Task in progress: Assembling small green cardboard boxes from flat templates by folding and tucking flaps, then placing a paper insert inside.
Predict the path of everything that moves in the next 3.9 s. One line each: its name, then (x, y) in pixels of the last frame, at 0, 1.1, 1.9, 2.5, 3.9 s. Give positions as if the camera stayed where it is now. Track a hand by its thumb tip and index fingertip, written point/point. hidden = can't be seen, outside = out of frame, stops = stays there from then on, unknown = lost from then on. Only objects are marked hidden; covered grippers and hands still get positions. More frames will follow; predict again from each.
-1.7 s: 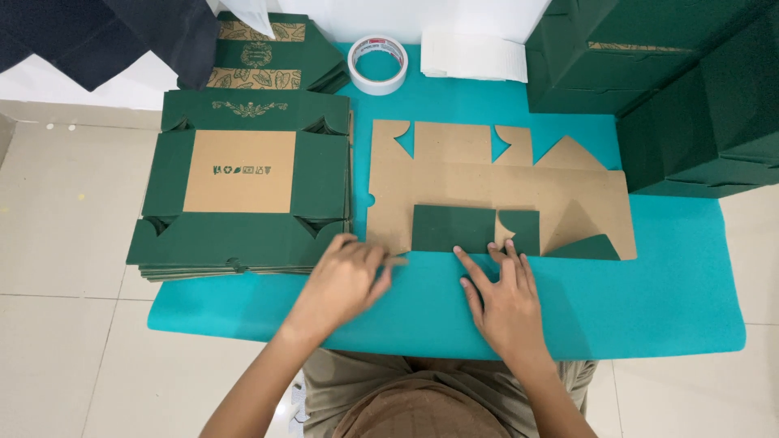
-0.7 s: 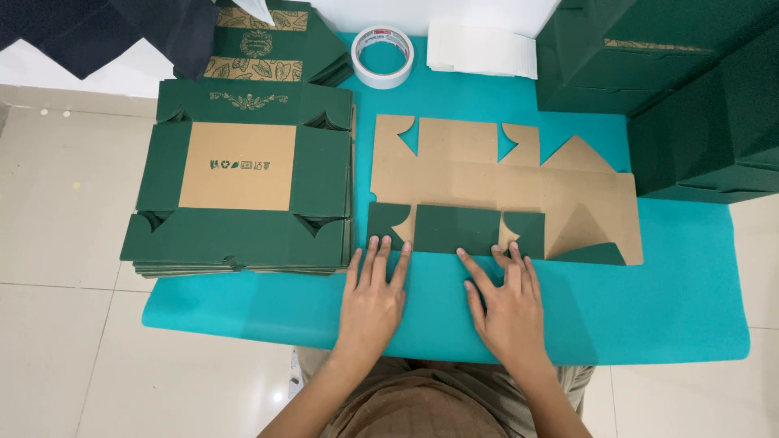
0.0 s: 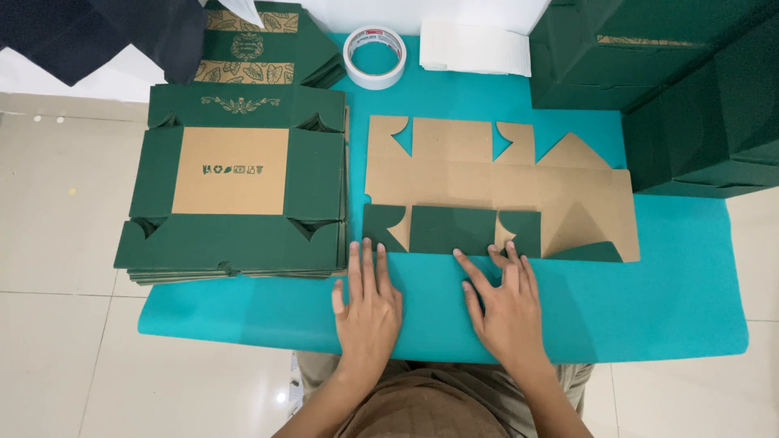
green and brown cardboard box template: (499, 190) (496, 191) (496, 211) (484, 209) (456, 203)
left hand: (384, 279)/(378, 246) (410, 243)/(359, 211) (415, 181)/(404, 137) (528, 348)/(537, 306) (317, 164)/(331, 168)
right hand: (467, 284)/(460, 254) (588, 265)/(610, 241) (504, 322)/(514, 322) (503, 143)/(504, 111) (595, 218)/(599, 210)

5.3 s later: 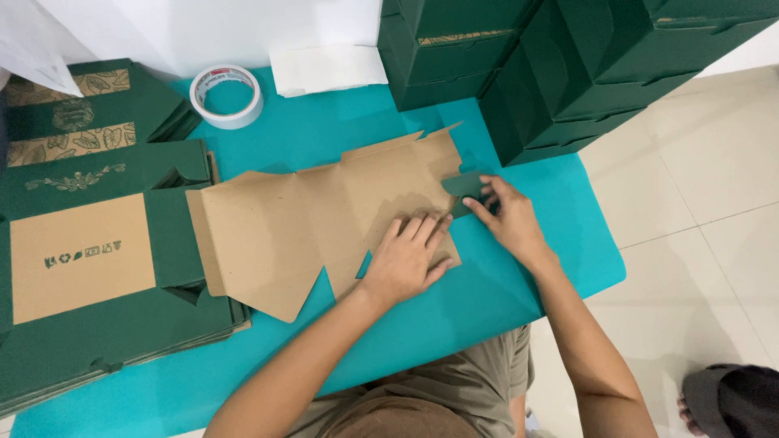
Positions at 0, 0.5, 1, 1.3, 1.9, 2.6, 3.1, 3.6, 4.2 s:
left hand: (455, 262)/(448, 224) (452, 263)/(447, 222) (450, 275)/(428, 221) (416, 297)/(401, 241) (391, 269)/(385, 242) (377, 311)/(374, 263) (390, 289)/(386, 242) (397, 289)/(387, 246) (370, 272)/(373, 241)
right hand: (467, 203)/(479, 180) (453, 211)/(477, 173) (464, 209)/(459, 187) (466, 241)/(449, 241) (444, 271)/(437, 229) (444, 273)/(439, 227) (437, 217)/(445, 204) (439, 233)/(440, 228) (426, 260)/(422, 234)

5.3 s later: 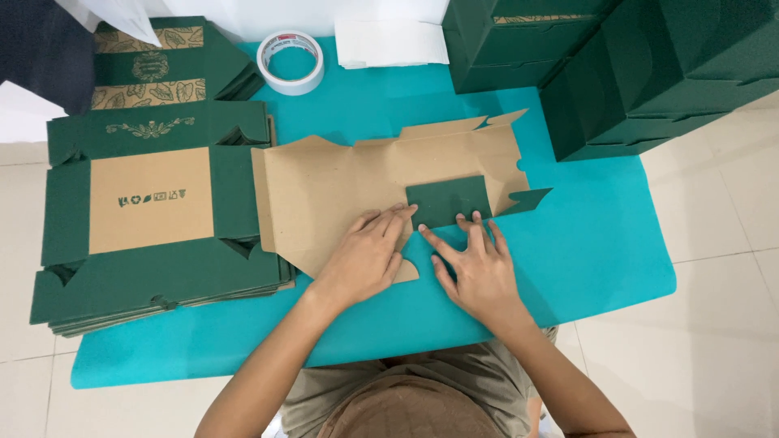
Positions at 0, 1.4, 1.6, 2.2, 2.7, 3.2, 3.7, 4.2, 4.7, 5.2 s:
green and brown cardboard box template: (392, 189) (395, 181) (395, 180) (409, 190) (412, 195) (412, 194) (412, 197) (413, 195) (416, 196) (362, 204)
left hand: (396, 251)/(414, 211) (382, 272)/(385, 235) (389, 272)/(388, 233) (409, 297)/(391, 243) (314, 289)/(329, 262) (325, 255)/(324, 239) (355, 283)/(371, 248) (324, 289)/(329, 251) (308, 262)/(303, 245) (237, 267)/(228, 254)
right hand: (433, 255)/(424, 229) (418, 256)/(400, 230) (419, 257)/(399, 229) (426, 266)/(420, 240) (421, 274)/(421, 244) (422, 274)/(422, 245) (423, 277)/(423, 247) (424, 276)/(423, 246) (425, 272)/(423, 245) (376, 292)/(366, 255)

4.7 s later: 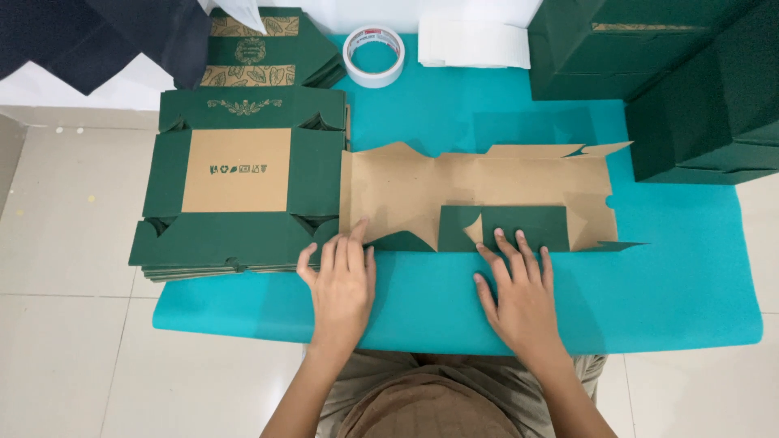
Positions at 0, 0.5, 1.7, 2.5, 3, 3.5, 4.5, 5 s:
green and brown cardboard box template: (480, 197) (426, 198) stops
left hand: (366, 247)/(364, 230) (304, 242)/(300, 228) (460, 253)/(464, 240) (455, 242)/(463, 237) (456, 244)/(462, 240) (450, 252)/(429, 219) (408, 271)/(411, 264) (443, 267)/(447, 261)
right hand: (477, 275)/(477, 247) (424, 286)/(420, 249) (529, 244)/(534, 242) (527, 250)/(525, 252) (506, 247)/(513, 238) (510, 249)/(506, 234) (503, 254)/(496, 246) (498, 258)/(491, 252)

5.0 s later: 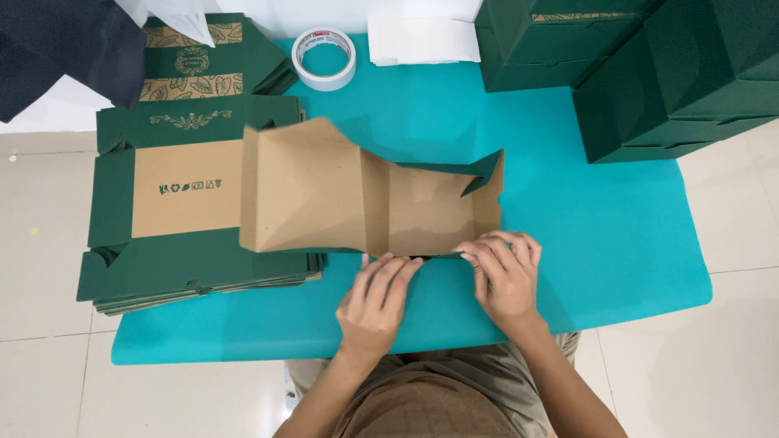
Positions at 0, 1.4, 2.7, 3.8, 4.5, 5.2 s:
green and brown cardboard box template: (383, 201) (395, 192) (449, 171) (462, 164) (468, 163) (469, 155)
left hand: (412, 268)/(415, 261) (418, 258)/(437, 245) (385, 192)/(379, 166) (412, 222)/(398, 205) (414, 244)/(413, 217) (416, 239)/(416, 218)
right hand: (466, 253)/(458, 248) (456, 253)/(449, 253) (442, 300)/(434, 269) (495, 229)/(503, 224) (469, 223)/(487, 238) (473, 224)/(461, 224)

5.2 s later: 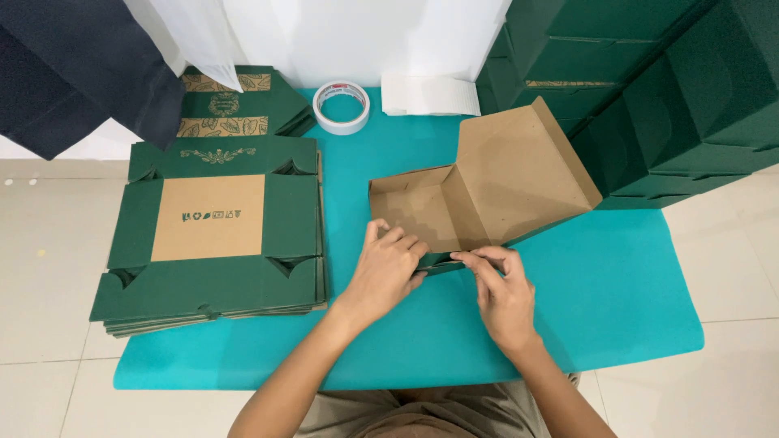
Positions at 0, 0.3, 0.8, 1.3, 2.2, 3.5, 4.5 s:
green and brown cardboard box template: (472, 197) (473, 199) (475, 206) (471, 208) (468, 210) (468, 214) (448, 224)
left hand: (421, 274)/(421, 253) (421, 273)/(422, 255) (431, 279)/(429, 256) (385, 276)/(381, 267) (412, 288)/(397, 285) (399, 285)/(423, 273) (408, 298)/(387, 254)
right hand: (475, 260)/(464, 260) (467, 259)/(473, 264) (448, 267)/(445, 262) (446, 264)/(453, 272) (442, 269)/(456, 280) (439, 277)/(446, 282) (496, 250)/(493, 248)

